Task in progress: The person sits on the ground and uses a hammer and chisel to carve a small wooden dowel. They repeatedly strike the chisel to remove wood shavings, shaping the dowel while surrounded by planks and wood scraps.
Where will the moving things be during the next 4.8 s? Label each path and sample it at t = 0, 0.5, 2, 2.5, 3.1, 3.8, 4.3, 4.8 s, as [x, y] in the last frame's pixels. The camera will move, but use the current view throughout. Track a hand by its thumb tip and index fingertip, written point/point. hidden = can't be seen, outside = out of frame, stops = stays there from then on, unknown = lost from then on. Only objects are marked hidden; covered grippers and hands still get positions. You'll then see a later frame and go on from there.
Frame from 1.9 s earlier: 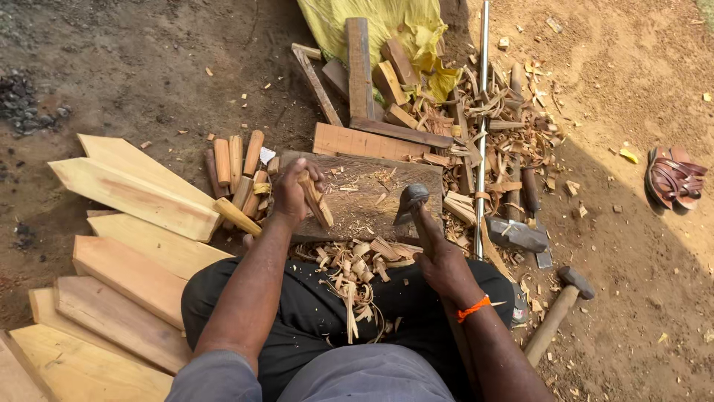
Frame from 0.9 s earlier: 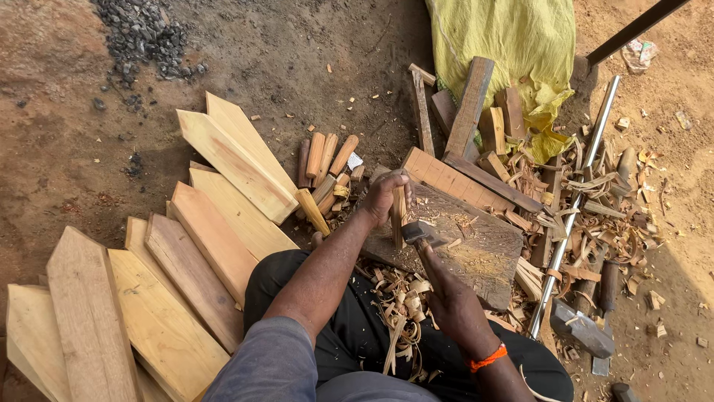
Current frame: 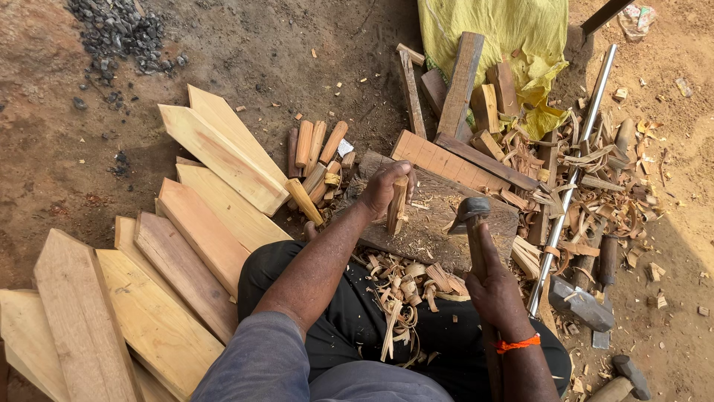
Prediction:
wooden-handled steel adze: [475, 234] [466, 224] [439, 215] [438, 210] [410, 225] [461, 201] [418, 211] [425, 221]
left hand: [407, 168]/[411, 183] [398, 170]/[398, 179] [397, 162]/[397, 172] stops
right hand: [465, 273]/[484, 223] [450, 262]/[471, 202] [436, 256]/[451, 200] [433, 259]/[447, 200] [412, 262]/[416, 205] [458, 238]/[456, 183] [417, 251]/[418, 195] [422, 261]/[428, 205]

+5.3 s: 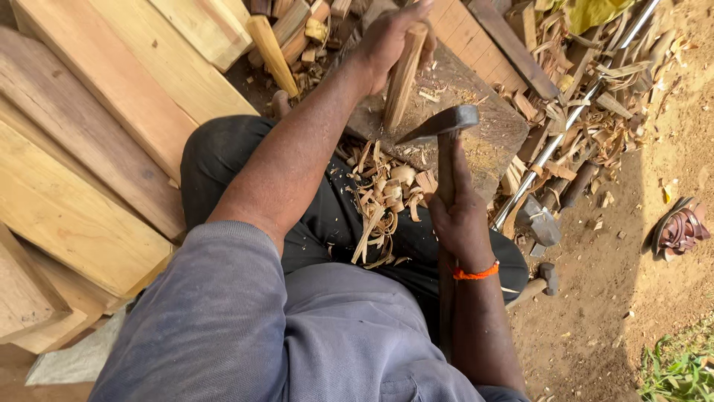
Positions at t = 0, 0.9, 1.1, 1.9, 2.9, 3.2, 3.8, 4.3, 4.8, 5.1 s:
wooden-handled steel adze: [446, 156] [539, 130] [500, 122] [486, 124] [442, 156] [439, 153] [463, 128] [432, 143] [442, 128] [458, 128]
small rough wooden dowel: [405, 76] [404, 90] [407, 94] [402, 83] [397, 73] [402, 88] [404, 96] [402, 92] [400, 81] [393, 81]
left hand: [428, 14]/[429, 47] [432, 46]/[424, 64] [431, 44]/[426, 65] [424, 31]/[426, 47] outside/[422, 39] [432, 29]/[429, 57] [432, 40]/[430, 58] [429, 30]/[428, 53] [423, 26]/[424, 51] [419, 26]/[417, 53]
right hand: [431, 200]/[462, 144] [484, 199]/[577, 128] [459, 187]/[518, 109] [460, 193]/[506, 132] [429, 203]/[458, 149] [424, 200]/[452, 139] [442, 182]/[481, 111] [421, 187]/[445, 122] [424, 182]/[456, 112] [431, 183]/[478, 109]

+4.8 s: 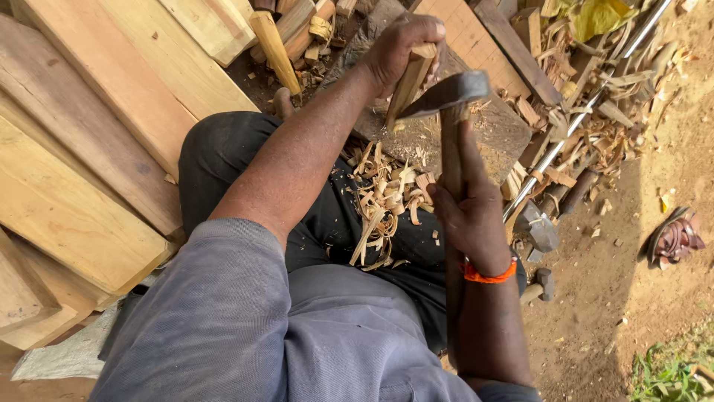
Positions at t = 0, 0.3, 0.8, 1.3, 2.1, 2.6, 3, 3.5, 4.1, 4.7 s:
wooden-handled steel adze: [452, 134] [468, 135] [514, 135] [540, 130] [430, 151] [425, 150] [437, 158] [438, 160] [441, 162] [445, 164]
left hand: [435, 31]/[434, 56] [431, 31]/[428, 57] [443, 55]/[437, 68] [442, 59]/[433, 70] [439, 47]/[431, 61] [430, 36]/[427, 44] [438, 35]/[436, 43] [435, 19]/[428, 33] [431, 10]/[448, 34] [454, 34]/[443, 39]
right hand: [431, 187]/[467, 119] [439, 188]/[490, 117] [472, 195]/[536, 126] [490, 197]/[564, 136] [421, 193]/[448, 123] [415, 191]/[444, 123] [422, 204]/[450, 149] [423, 205]/[454, 151] stops

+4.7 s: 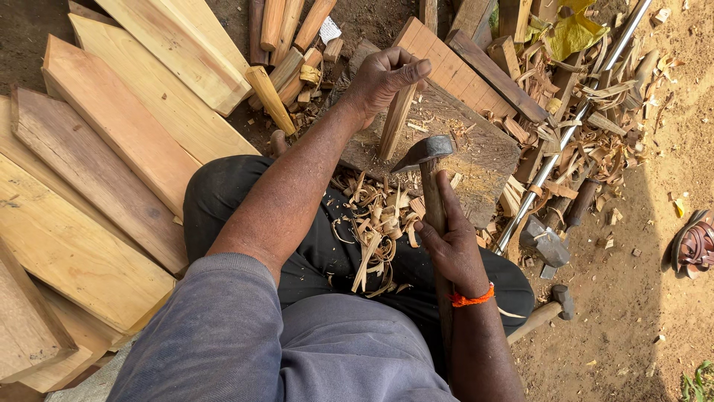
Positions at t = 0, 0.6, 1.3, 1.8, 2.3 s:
wooden-handled steel adze: [431, 184] [433, 184] [429, 183] [436, 182] [435, 169]
small rough wooden dowel: [397, 116] [419, 93] [403, 87] [404, 114] [402, 124]
left hand: [424, 68]/[418, 71] [436, 72]/[416, 53] [409, 62]/[422, 72] [418, 68]/[426, 92] [421, 89]/[416, 105]
right hand: [416, 224]/[442, 174] [418, 224]/[445, 173] [417, 228]/[446, 176] [425, 229]/[450, 171] [423, 216]/[445, 151]

